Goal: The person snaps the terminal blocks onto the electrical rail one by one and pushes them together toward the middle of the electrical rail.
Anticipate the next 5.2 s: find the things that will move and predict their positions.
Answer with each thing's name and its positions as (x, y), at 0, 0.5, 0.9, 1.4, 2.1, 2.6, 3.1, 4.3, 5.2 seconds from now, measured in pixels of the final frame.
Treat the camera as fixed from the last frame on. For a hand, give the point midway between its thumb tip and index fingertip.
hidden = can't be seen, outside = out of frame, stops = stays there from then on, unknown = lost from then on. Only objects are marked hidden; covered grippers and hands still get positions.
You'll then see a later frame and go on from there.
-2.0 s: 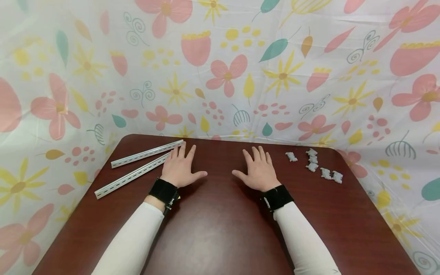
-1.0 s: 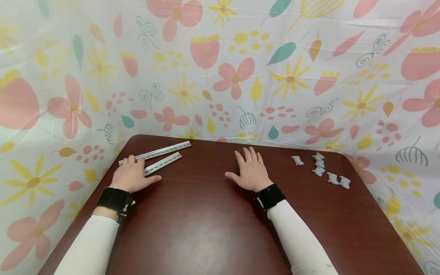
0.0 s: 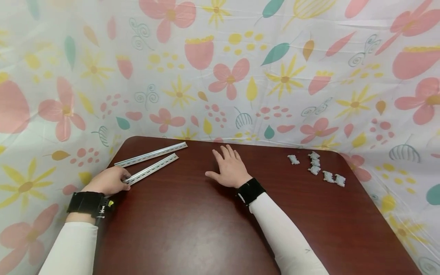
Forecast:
slotted metal rail: (142, 174) (155, 174) (172, 177) (184, 178) (196, 178) (214, 178) (222, 178) (226, 181) (231, 181)
left hand: (136, 185) (147, 183) (160, 183) (172, 182) (184, 182) (196, 183) (203, 181) (207, 179) (207, 180)
right hand: (217, 162) (211, 167) (210, 172) (211, 177) (224, 178) (243, 178) (254, 181) (259, 185) (289, 162)

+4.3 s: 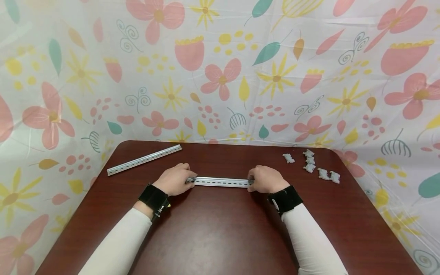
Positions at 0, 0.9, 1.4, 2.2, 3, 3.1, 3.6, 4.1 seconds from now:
gray terminal block: (289, 158) (289, 158) (289, 158) (286, 157) (284, 159) (284, 159) (284, 160) (278, 158)
right hand: (255, 186) (284, 161) (292, 159) (294, 161) (293, 161) (293, 161) (292, 167) (286, 159)

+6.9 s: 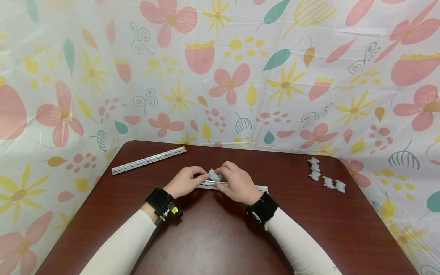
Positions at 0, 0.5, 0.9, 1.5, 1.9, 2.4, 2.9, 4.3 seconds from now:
gray terminal block: (214, 176) (214, 175) (213, 178) (214, 183) (215, 186) (217, 185) stops
left hand: (215, 177) (214, 177) (215, 180) (216, 182) (217, 183) (216, 181) (212, 182) (209, 186)

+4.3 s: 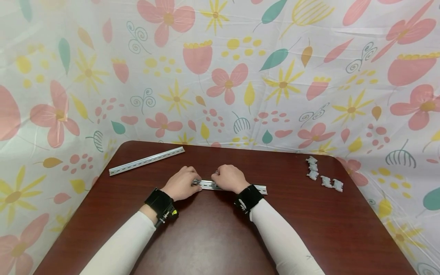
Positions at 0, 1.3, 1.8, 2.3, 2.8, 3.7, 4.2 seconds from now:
right hand: (225, 178) (225, 180) (223, 185) (222, 185) (223, 186) (222, 188) (222, 184)

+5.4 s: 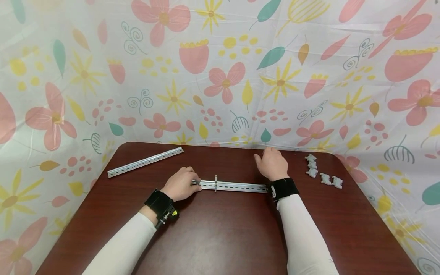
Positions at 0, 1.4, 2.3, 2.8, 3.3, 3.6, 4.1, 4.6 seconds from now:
gray terminal block: (312, 173) hidden hidden hidden hidden hidden (299, 159) (289, 157)
right hand: (268, 158) (318, 168) (319, 172) (318, 173) (319, 174) (319, 171) (307, 161) (297, 158)

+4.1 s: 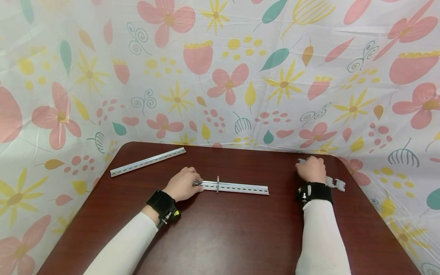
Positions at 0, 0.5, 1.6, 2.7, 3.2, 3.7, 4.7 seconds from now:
gray terminal block: (302, 161) (291, 159) (264, 157) (233, 163) (221, 168) (213, 174) (211, 175)
left hand: (210, 187) (210, 186) (210, 186) (210, 177) stops
right hand: (310, 163) (300, 159) (270, 157) (239, 165) (227, 171) (217, 176) (216, 176)

